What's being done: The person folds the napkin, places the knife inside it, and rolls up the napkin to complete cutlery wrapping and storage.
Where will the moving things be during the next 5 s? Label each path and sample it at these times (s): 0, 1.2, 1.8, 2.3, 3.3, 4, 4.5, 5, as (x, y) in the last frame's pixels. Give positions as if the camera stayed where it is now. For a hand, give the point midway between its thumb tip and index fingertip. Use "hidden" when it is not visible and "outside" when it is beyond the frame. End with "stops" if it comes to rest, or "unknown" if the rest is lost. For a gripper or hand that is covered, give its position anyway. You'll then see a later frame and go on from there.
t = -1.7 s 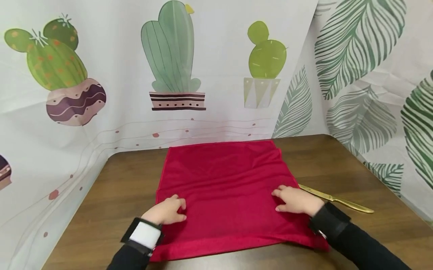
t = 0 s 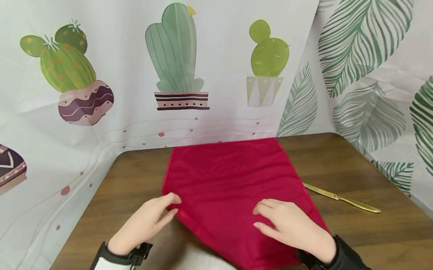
red cloth napkin: (233, 194) (245, 178) (249, 181) (257, 189) (257, 191) (239, 190) (237, 192) (228, 191)
left hand: (176, 208) (201, 196) (186, 195) (170, 194) (146, 206) (132, 213) stops
right hand: (252, 221) (218, 204) (250, 192) (306, 189) (313, 164) (253, 136) (242, 149) unknown

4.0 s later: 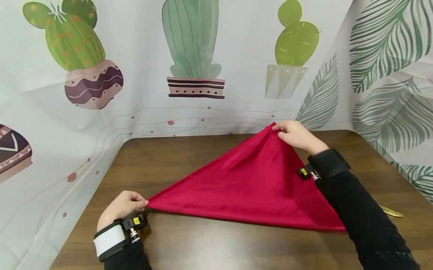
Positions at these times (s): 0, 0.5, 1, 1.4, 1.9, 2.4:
red cloth napkin: (257, 187) (249, 187) (243, 187) (239, 187) (238, 189) (244, 189)
right hand: (273, 131) (252, 142) unknown

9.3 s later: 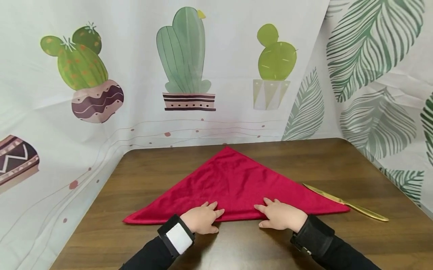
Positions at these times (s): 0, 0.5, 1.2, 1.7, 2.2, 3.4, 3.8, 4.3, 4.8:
left hand: (217, 222) (223, 218) (200, 231) (151, 225) (170, 220) (184, 205) (227, 196) (185, 200) (156, 213)
right hand: (255, 217) (246, 214) (255, 225) (311, 217) (288, 209) (277, 192) (231, 193) (269, 188) (315, 189)

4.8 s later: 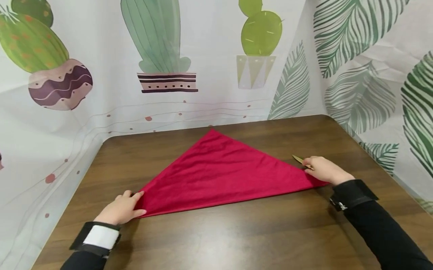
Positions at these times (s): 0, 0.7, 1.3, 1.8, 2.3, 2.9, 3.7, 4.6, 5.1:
red cloth napkin: (218, 174) (218, 174) (218, 174) (218, 174) (218, 174) (218, 174) (218, 174) (214, 174) (213, 167)
gold table knife: (300, 160) (328, 175) (316, 164) (252, 181) (229, 196) (224, 195) stops
left hand: (141, 203) (111, 214) stops
right hand: (299, 169) (336, 183) (323, 173) (263, 183) (241, 196) (235, 196) (233, 197) (228, 166) (214, 174)

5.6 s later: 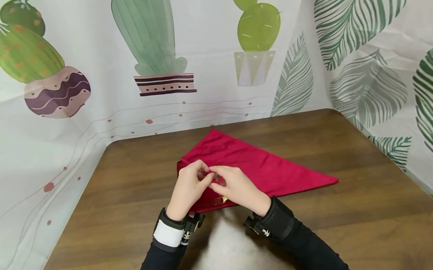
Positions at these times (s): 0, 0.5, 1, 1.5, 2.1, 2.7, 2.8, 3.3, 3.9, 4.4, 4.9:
red cloth napkin: (233, 161) (231, 159) (227, 168) (228, 170) (230, 170) (230, 169) (229, 169) (232, 172) stops
left hand: (208, 174) (205, 179) (183, 186) (193, 204) (200, 212) (203, 215) (203, 215) (200, 214) (193, 183) (191, 172) (201, 177)
right hand: (205, 178) (215, 177) (236, 182) (251, 192) (256, 190) (228, 202) (225, 208) (237, 208) (240, 212) stops

